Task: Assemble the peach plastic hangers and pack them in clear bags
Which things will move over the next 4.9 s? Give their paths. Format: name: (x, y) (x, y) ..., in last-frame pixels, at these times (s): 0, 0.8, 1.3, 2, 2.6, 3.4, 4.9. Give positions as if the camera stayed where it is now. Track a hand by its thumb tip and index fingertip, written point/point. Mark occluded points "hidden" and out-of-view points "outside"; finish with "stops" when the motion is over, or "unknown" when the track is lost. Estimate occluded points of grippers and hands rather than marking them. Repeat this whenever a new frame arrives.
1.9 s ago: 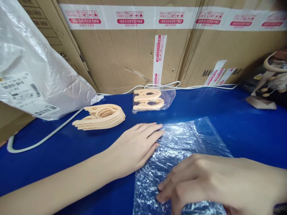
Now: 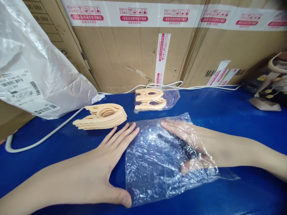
clear plastic bag: (168, 158) (163, 160) (163, 165) (169, 172) (169, 172) (166, 166) (169, 166)
peach folding hanger: (104, 110) (104, 112) (106, 112) (150, 144) (164, 151) (212, 128) (161, 135)
left hand: (127, 198)/(135, 129) (110, 124)/(106, 98) (116, 124)/(111, 100) (147, 167)/(141, 123) (148, 171)/(144, 132) (145, 166)/(144, 124) (148, 196)/(155, 155)
right hand: (186, 172)/(163, 124) (200, 168)/(169, 131) (188, 130)/(183, 129) (178, 144)/(165, 141) (175, 180)/(160, 131) (210, 134)/(198, 111) (175, 145)/(165, 117)

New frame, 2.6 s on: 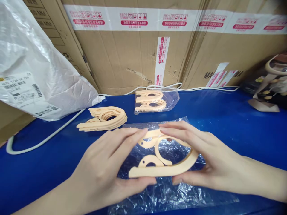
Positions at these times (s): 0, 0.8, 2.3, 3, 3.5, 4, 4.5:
clear plastic bag: (170, 176) (166, 167) (169, 167) (166, 163) stops
peach folding hanger: (164, 152) (211, 129) (161, 136) (147, 137) (146, 137) (143, 137) (141, 137)
left hand: (149, 172)/(145, 133) (145, 168)/(144, 126) (148, 197)/(155, 156) (150, 201)/(158, 170) (153, 200)/(158, 167) (149, 194)/(156, 168) (148, 188)/(155, 169)
right hand: (175, 181)/(161, 132) (209, 135)/(197, 112) (175, 146)/(165, 118) (168, 138)/(163, 122) (167, 138)/(162, 123) (168, 138)/(161, 126) (171, 138)/(161, 128)

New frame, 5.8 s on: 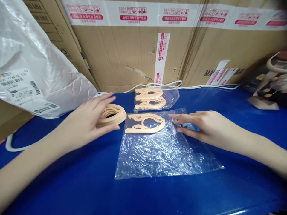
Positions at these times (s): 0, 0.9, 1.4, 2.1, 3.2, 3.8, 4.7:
clear plastic bag: (161, 145) (168, 133) (168, 133) (168, 133) (159, 144) stops
peach folding hanger: (109, 112) (143, 159) (150, 149) (157, 155) (176, 143) (157, 150) (148, 150)
left hand: (115, 126)/(115, 99) (153, 186)/(140, 130) (151, 176)/(146, 127) (155, 176)/(149, 132) (129, 173)/(140, 127) (129, 173)/(136, 126) (127, 165)/(135, 123)
right hand: (179, 128)/(168, 118) (175, 182)/(161, 182) (171, 150)/(162, 144) (170, 175)/(156, 141) (187, 153)/(167, 125) (181, 155)/(162, 128) (175, 148)/(163, 130)

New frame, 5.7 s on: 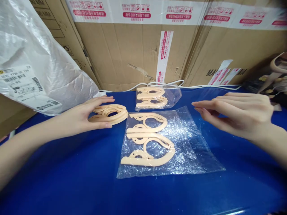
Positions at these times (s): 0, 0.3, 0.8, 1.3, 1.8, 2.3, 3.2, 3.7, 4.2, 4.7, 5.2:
peach folding hanger: (108, 112) (107, 112) (155, 161) (158, 150) (157, 148) (157, 150) (170, 140) (210, 115) (174, 122) (159, 121) (150, 120)
left hand: (110, 124)/(114, 100) (106, 121)/(109, 101) (150, 176)/(161, 142) (147, 172)/(147, 137) (145, 170)/(146, 136) (144, 172)/(147, 139) (146, 157)/(147, 122) (140, 148)/(146, 130) (139, 150)/(147, 133) (120, 125)/(133, 119) (124, 122)/(127, 121)
right hand: (200, 110)/(196, 110) (200, 111)/(194, 110) (175, 156)/(169, 151) (180, 153)/(181, 154) (181, 155)/(178, 154) (178, 154)/(180, 158) (179, 158)/(168, 119) (213, 124)/(203, 108) (180, 134)/(183, 123) (176, 128)/(185, 119) (170, 124)/(178, 120)

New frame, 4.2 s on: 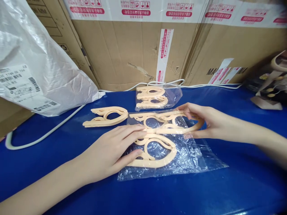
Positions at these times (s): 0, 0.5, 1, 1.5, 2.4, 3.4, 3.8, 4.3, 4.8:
clear plastic bag: (166, 146) (166, 145) (163, 142) (167, 147) (166, 144) (165, 145) (165, 145) (166, 145) (174, 131)
peach folding hanger: (176, 122) (160, 122) (150, 121) (152, 123) (151, 121) stops
peach folding hanger: (107, 115) (107, 115) (107, 115) (107, 115) (107, 115) (110, 114) (108, 114) (106, 110) (154, 164)
left hand: (140, 151)/(148, 134) (121, 126)/(133, 120) (124, 123)/(127, 122) (127, 130)/(126, 134) (127, 128)/(128, 125) (120, 120)/(122, 113) (116, 123)/(112, 107) (117, 118)/(109, 101) (160, 187)/(155, 138)
right hand: (182, 135)/(185, 123) (178, 129)/(186, 119) (171, 125)/(180, 120) (176, 129)/(182, 121) (171, 123)/(173, 118) (173, 122)/(177, 121) (178, 118)/(180, 117) (187, 112)/(190, 112) (189, 206)/(162, 167)

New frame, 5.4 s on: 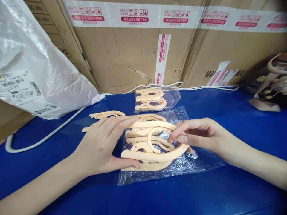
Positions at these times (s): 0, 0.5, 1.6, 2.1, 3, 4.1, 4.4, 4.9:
peach folding hanger: (155, 143) (162, 148) (168, 168) (170, 166) (159, 159) (214, 133) (195, 133) (192, 122)
left hand: (141, 164)/(137, 120) (147, 169)/(141, 130) (148, 159)/(152, 138) (145, 163)/(155, 141) (158, 175)/(161, 172) (138, 174)/(147, 130) (139, 175)/(146, 129) (140, 175)/(149, 133)
right hand: (176, 139)/(169, 140) (176, 172)/(162, 127) (166, 203)/(151, 147) (174, 183)/(152, 150) (162, 177)/(150, 166) (211, 127)/(200, 107) (194, 144)/(176, 122) (195, 128)/(178, 102)

